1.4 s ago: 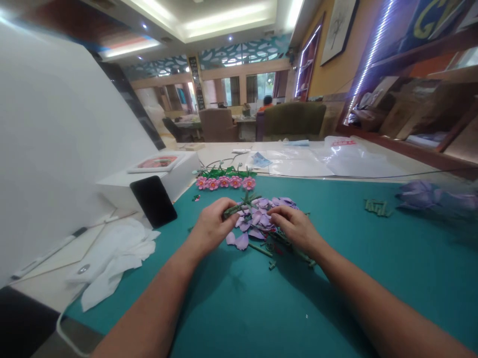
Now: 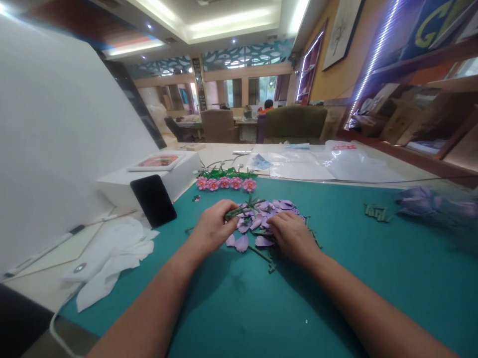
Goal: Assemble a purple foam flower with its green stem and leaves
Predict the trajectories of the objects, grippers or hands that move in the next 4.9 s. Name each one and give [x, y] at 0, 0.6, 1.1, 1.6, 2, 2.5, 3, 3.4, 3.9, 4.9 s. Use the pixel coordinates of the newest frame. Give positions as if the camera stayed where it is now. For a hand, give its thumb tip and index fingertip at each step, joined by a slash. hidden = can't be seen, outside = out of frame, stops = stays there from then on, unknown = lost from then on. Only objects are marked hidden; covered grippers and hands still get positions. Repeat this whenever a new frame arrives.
green stem with purple foam flower: [243, 209] [244, 210] [244, 209] [242, 208] [240, 206] [240, 207] [244, 226] [245, 227] [247, 228] [241, 219]
purple foam petal: hidden hidden hidden hidden hidden [253, 211] [270, 206] [266, 210] [265, 213] [258, 206]
left hand: [236, 218]/[238, 217] [240, 218]/[240, 218] [241, 215]/[238, 220] [239, 213]/[238, 219] [235, 211]/[235, 215] [238, 212]/[237, 218] [245, 220]/[248, 223] [251, 224]/[252, 223] [251, 224]/[252, 225] [247, 220]/[247, 223]
right hand: [270, 224]/[267, 227] [283, 228]/[270, 220] [264, 231]/[254, 222] [255, 234]/[253, 230] [228, 240]/[227, 241] [251, 216]/[248, 217] [277, 202]/[272, 202] [275, 205]/[271, 211] [274, 207]/[269, 214] [275, 202]/[262, 203]

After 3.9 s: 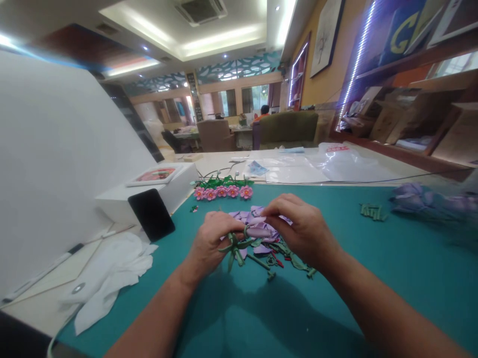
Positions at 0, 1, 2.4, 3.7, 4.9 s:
green stem with purple foam flower: [242, 237] [235, 228] [235, 210] [232, 219] [235, 220]
left hand: [245, 233]/[247, 234] [241, 229]/[243, 232] [230, 218]/[227, 227] [236, 221]/[236, 224] [230, 223]/[235, 225]
right hand: [266, 214]/[262, 221] [266, 210]/[255, 211] [246, 219]/[247, 222] [250, 218]/[260, 220] [254, 211]/[255, 215]

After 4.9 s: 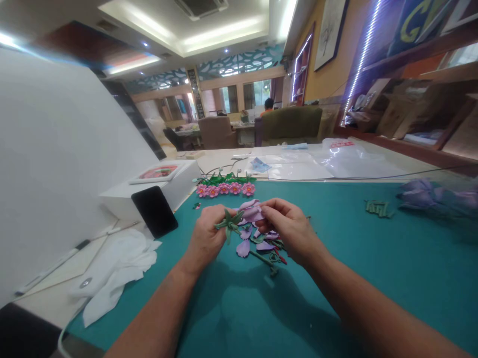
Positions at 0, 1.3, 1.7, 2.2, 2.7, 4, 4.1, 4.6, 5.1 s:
green stem with purple foam flower: [238, 217] [230, 206] [233, 208] [236, 209] [236, 210] [245, 213] stops
left hand: [232, 219]/[237, 221] [230, 212]/[231, 217] [231, 214]/[233, 217] [235, 217]/[237, 218] [231, 216]/[230, 220] [236, 221]/[234, 228] stops
right hand: [257, 207]/[257, 212] [282, 208]/[276, 209] [263, 226]/[253, 219] [268, 224]/[265, 227] [268, 209]/[265, 207] [257, 213]/[262, 221] [255, 214]/[261, 220] [252, 214]/[257, 221] [252, 214]/[257, 221]

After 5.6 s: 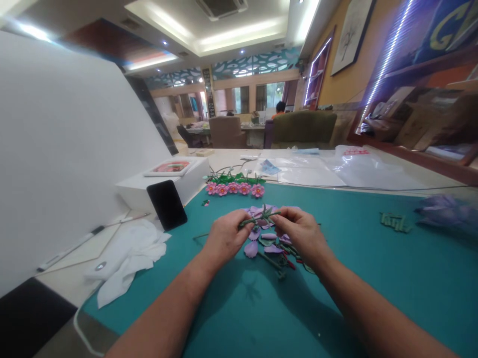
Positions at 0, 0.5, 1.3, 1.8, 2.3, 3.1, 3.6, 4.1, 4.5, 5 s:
green stem with purple foam flower: [259, 217] [254, 220] [244, 220] [254, 211] [263, 221] [254, 204] [247, 203] [252, 203] stops
left hand: [251, 224]/[250, 229] [249, 220]/[251, 220] [245, 216]/[249, 217] [244, 217]/[244, 213] [261, 234]/[257, 226] [249, 217]/[245, 228] [245, 212]/[242, 211] [247, 216]/[251, 206] [246, 221]/[250, 213] [246, 220]/[251, 212]
right hand: [268, 215]/[271, 221] [271, 215]/[274, 217] [292, 196]/[287, 201] [259, 226]/[256, 223] [263, 217]/[261, 219] [280, 213]/[282, 217] [288, 238]/[283, 241] [286, 240]/[282, 245] [285, 240]/[284, 245] [276, 226]/[275, 227]

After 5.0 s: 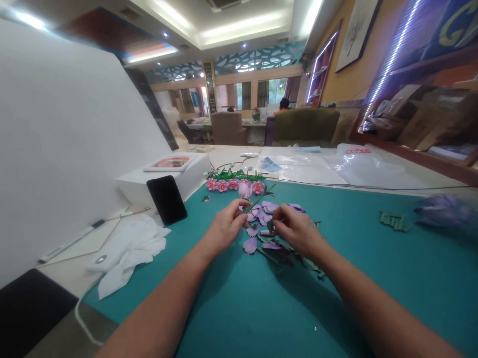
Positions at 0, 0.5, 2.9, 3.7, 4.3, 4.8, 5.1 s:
green stem with purple foam flower: [251, 202] [259, 213] [253, 237] stops
left hand: [245, 216]/[251, 208] [253, 224]/[259, 217] [174, 212]/[167, 203] [152, 195]/[165, 196] [158, 194]/[167, 198] [179, 209]/[164, 203] [178, 208]/[163, 204]
right hand: [275, 222]/[274, 224] [261, 219]/[265, 219] [257, 226]/[263, 233] stops

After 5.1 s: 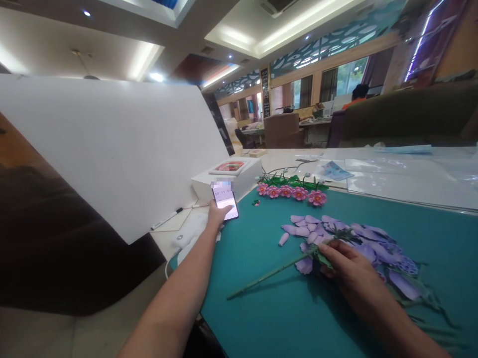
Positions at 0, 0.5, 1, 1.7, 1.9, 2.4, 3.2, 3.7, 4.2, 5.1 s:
green stem with purple foam flower: [308, 254] [309, 254] [309, 254] [310, 254] [309, 254] [309, 253] [308, 254] [309, 254] [307, 251] [327, 225]
left hand: [232, 206]/[221, 200] [218, 194]/[220, 197] [225, 193]/[220, 195] [227, 197]/[220, 197] [231, 202]/[219, 198] [224, 196]/[220, 197] [213, 193]/[218, 194] unknown
right hand: [316, 243]/[323, 250] [316, 244]/[322, 252] [316, 243]/[321, 252] [316, 243]/[321, 252] [317, 243]/[322, 252] [316, 243]/[321, 252] [316, 244]/[323, 252] [315, 246]/[323, 252] [318, 239]/[324, 248] [336, 230]/[337, 231]

